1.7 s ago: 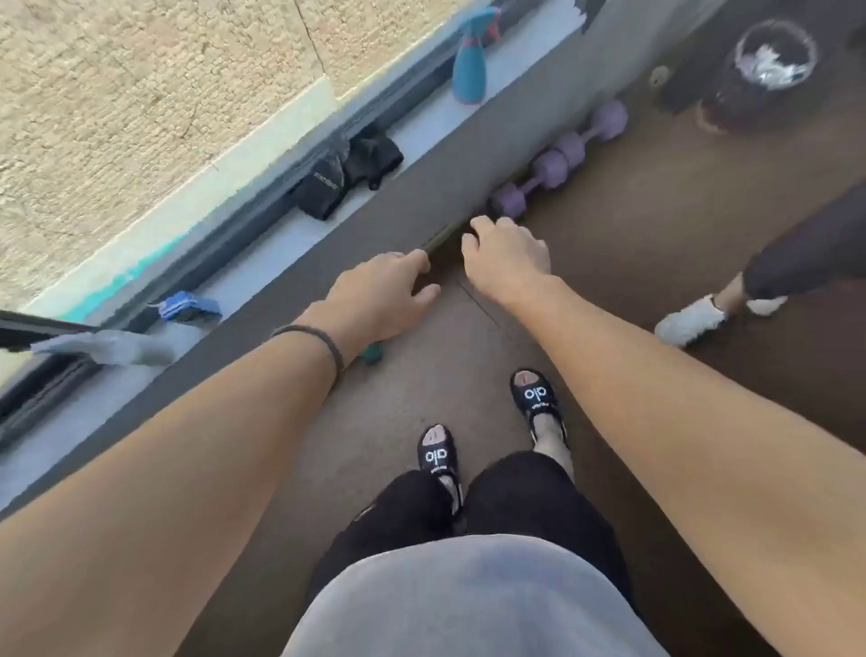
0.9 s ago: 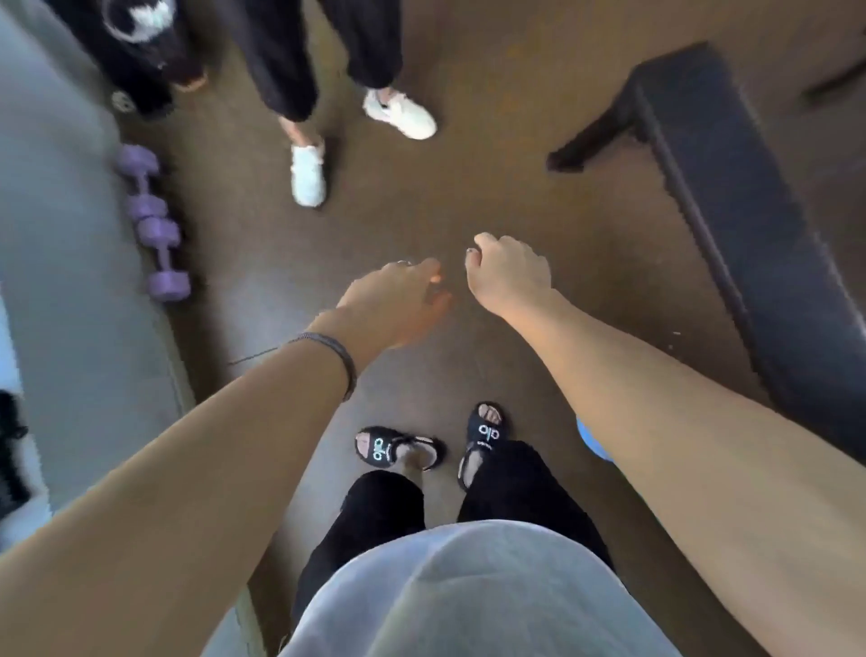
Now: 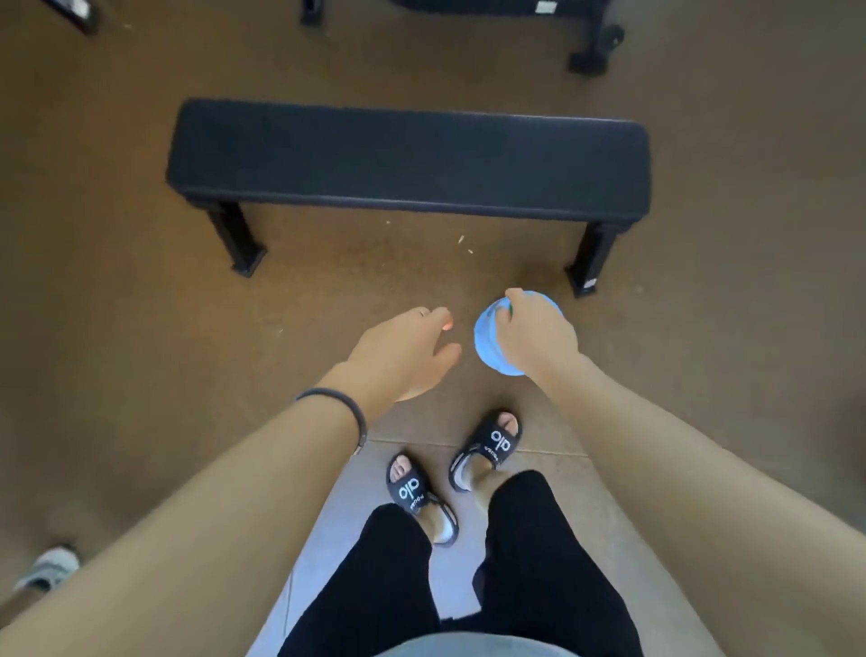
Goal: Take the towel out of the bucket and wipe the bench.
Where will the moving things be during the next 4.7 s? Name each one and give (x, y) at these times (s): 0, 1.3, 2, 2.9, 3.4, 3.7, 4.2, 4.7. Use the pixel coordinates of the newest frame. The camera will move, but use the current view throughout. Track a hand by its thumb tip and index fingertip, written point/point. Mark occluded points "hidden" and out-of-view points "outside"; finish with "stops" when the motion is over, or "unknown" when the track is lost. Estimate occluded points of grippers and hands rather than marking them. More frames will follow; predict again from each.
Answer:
green towel: hidden (522, 334) (566, 183) (573, 169) (562, 185) (605, 176) (611, 187) (629, 197)
left hand: (461, 336)/(453, 318) (533, 276)/(538, 264) (528, 184)/(530, 167) stops
right hand: (512, 306)/(513, 307) (526, 314)/(532, 311) (545, 191)/(557, 180) (555, 178)/(564, 161) (545, 178)/(567, 167) (590, 170)/(608, 160) (591, 183)/(608, 174) (622, 190)/(640, 185)

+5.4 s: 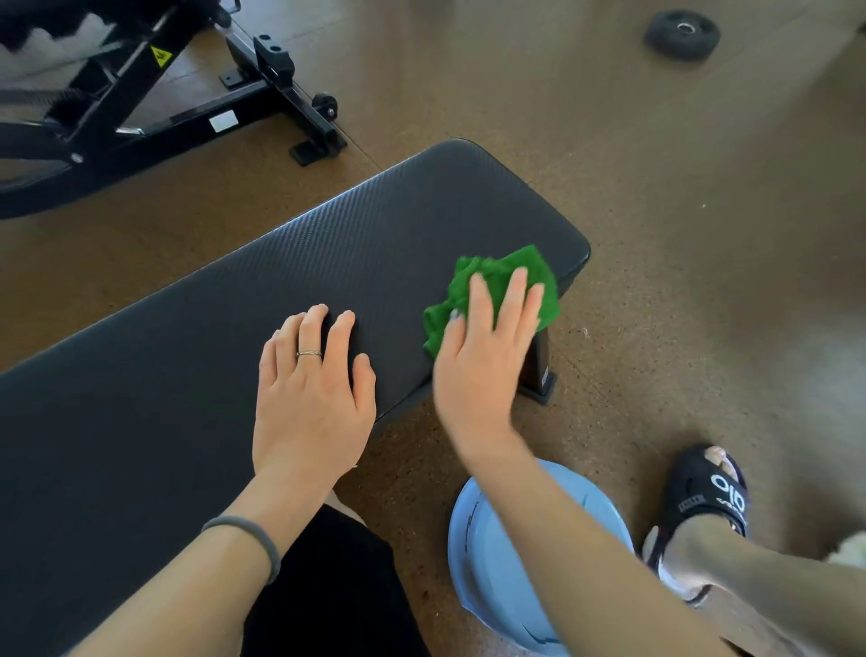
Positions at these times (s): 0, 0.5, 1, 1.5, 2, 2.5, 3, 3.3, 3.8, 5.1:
green towel: (491, 298) (492, 306) (463, 324) (439, 309) (419, 303) (401, 313) (313, 249) (407, 179) (495, 221) (487, 219)
right hand: (464, 314)/(476, 285) (478, 313)/(520, 291) (434, 338)/(452, 301) (413, 329)/(414, 285) (400, 324)/(390, 281) (383, 336)/(365, 294) (301, 267)/(280, 239) (387, 169)/(385, 160) (474, 245)/(480, 216) (464, 227)/(469, 197)

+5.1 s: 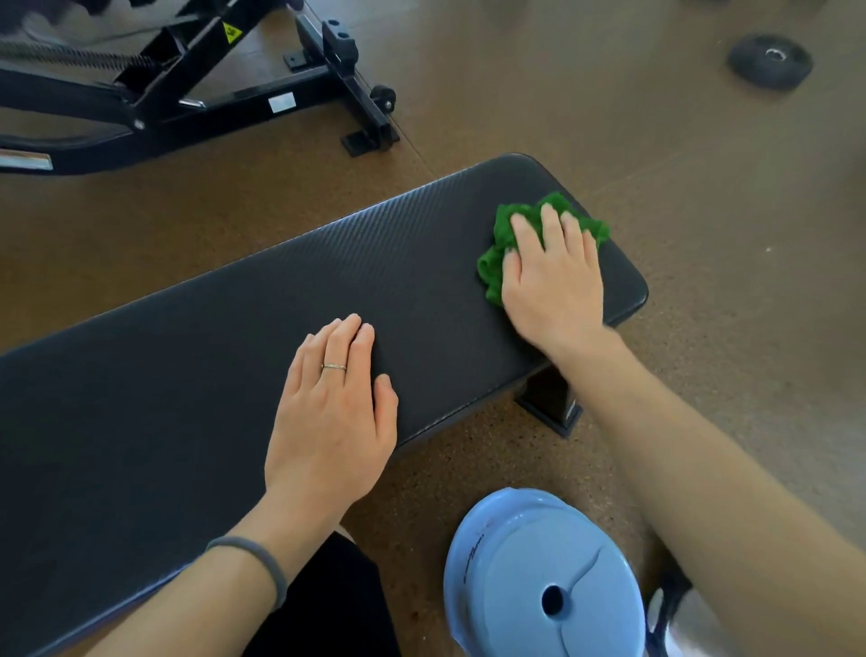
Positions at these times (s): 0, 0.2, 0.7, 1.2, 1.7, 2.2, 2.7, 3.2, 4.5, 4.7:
green towel: (539, 247) (477, 236) (462, 176) (584, 234) (443, 268) (421, 322) (375, 323) (334, 339) (420, 288) (349, 391)
left hand: (375, 376)/(355, 333) (375, 377)/(354, 333) (375, 376)/(357, 333) (378, 377)/(357, 335) (378, 376)/(359, 332) (336, 373)/(315, 321) (287, 383)/(256, 336) (283, 387)/(257, 339) (277, 394)/(257, 335) (272, 398)/(256, 336)
right hand: (514, 252)/(522, 220) (447, 249)/(456, 223) (454, 155)/(470, 169) (580, 227)/(605, 222) (421, 304)/(427, 267) (402, 351)/(396, 303) (356, 368)/(349, 317) (318, 383)/(307, 339) (397, 313)/(396, 272) (330, 441)/(323, 388)

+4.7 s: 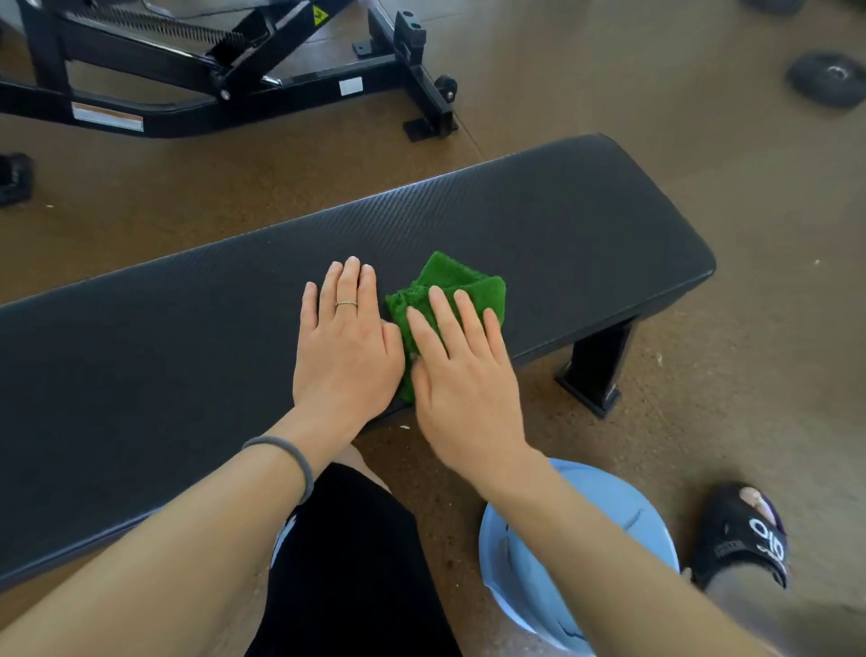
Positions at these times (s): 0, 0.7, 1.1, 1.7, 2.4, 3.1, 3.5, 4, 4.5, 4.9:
green towel: (444, 318) (492, 301) (434, 333) (408, 342) (371, 358) (325, 335) (292, 326) (259, 248) (329, 239) (348, 244)
left hand: (380, 315)/(360, 267) (381, 316)/(363, 268) (345, 372)/(329, 325) (350, 368)/(333, 321) (232, 380)/(218, 336) (231, 388)/(220, 337) (226, 387)/(220, 339) stops
right hand: (425, 359)/(418, 316) (484, 319)/(486, 283) (411, 372)/(412, 326) (400, 390)/(381, 347) (355, 378)/(353, 331) (302, 345)/(305, 303) (274, 362)/(271, 321) (248, 234)/(261, 225) (302, 258)/(304, 230) (325, 255)/(320, 220)

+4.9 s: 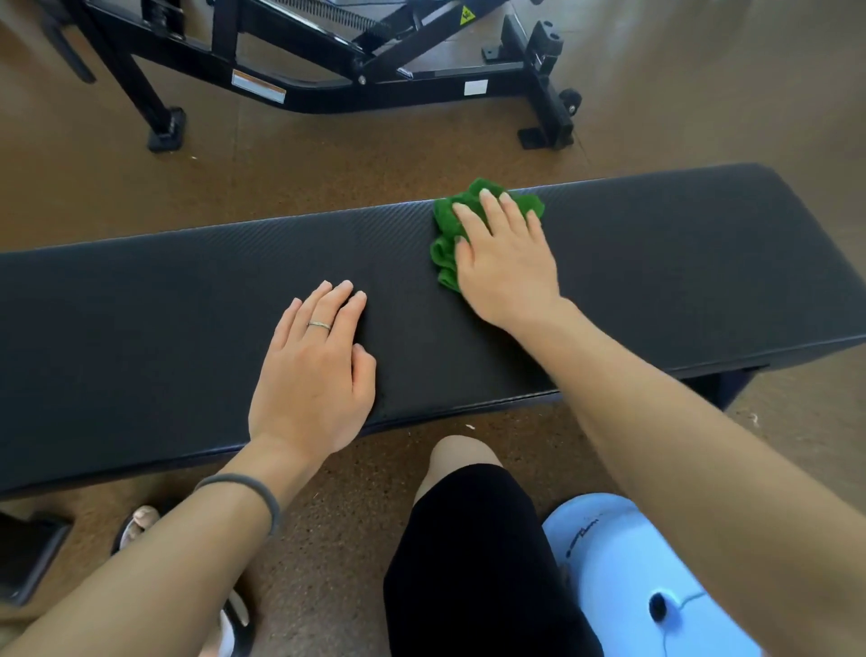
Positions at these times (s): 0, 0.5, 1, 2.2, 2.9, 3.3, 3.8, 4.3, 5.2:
green towel: (484, 233) (550, 272) (533, 324) (524, 319) (328, 317) (315, 261) (267, 243) (469, 214) (290, 377)
left hand: (354, 340)/(351, 296) (356, 342)/(352, 297) (355, 344)/(352, 296) (288, 337)/(289, 300) (210, 350)/(212, 307) (204, 349)/(211, 306) (198, 352)/(207, 311) stops
right hand: (463, 239)/(461, 206) (550, 278)/(548, 246) (530, 349)/(525, 310) (501, 343)/(507, 305) (299, 361)/(300, 318) (290, 278)/(292, 246) (247, 250)/(249, 222) (422, 221)/(433, 199) (270, 422)/(268, 372)

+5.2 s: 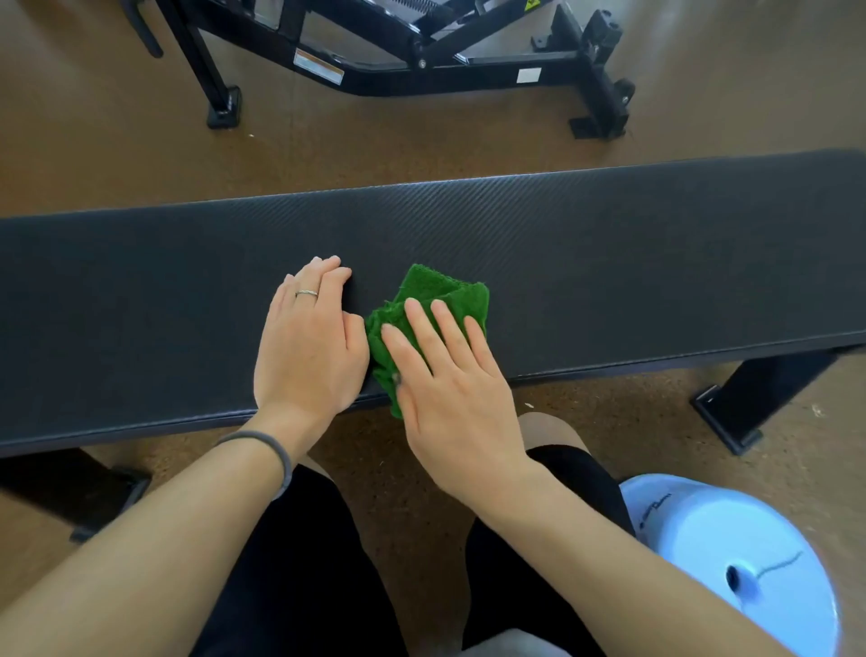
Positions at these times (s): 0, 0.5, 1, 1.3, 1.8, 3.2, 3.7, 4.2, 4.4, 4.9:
green towel: (426, 332) (587, 317) (499, 323) (374, 315) (318, 323) (323, 211) (343, 212) (430, 238) (339, 323) (515, 308)
left hand: (339, 310)/(339, 274) (336, 308)/(341, 271) (310, 309)/(319, 275) (204, 328)/(211, 295) (207, 329)/(214, 294) (205, 332)/(213, 295) (206, 333)/(214, 296) stops
right hand: (410, 373)/(401, 327) (563, 342)/(571, 315) (490, 357)/(486, 325) (344, 355)/(347, 314) (288, 347)/(291, 301) (300, 211)/(311, 196) (295, 243)/(311, 215) (399, 257)/(413, 228) (305, 376)/(307, 329) (486, 322)/(500, 288)

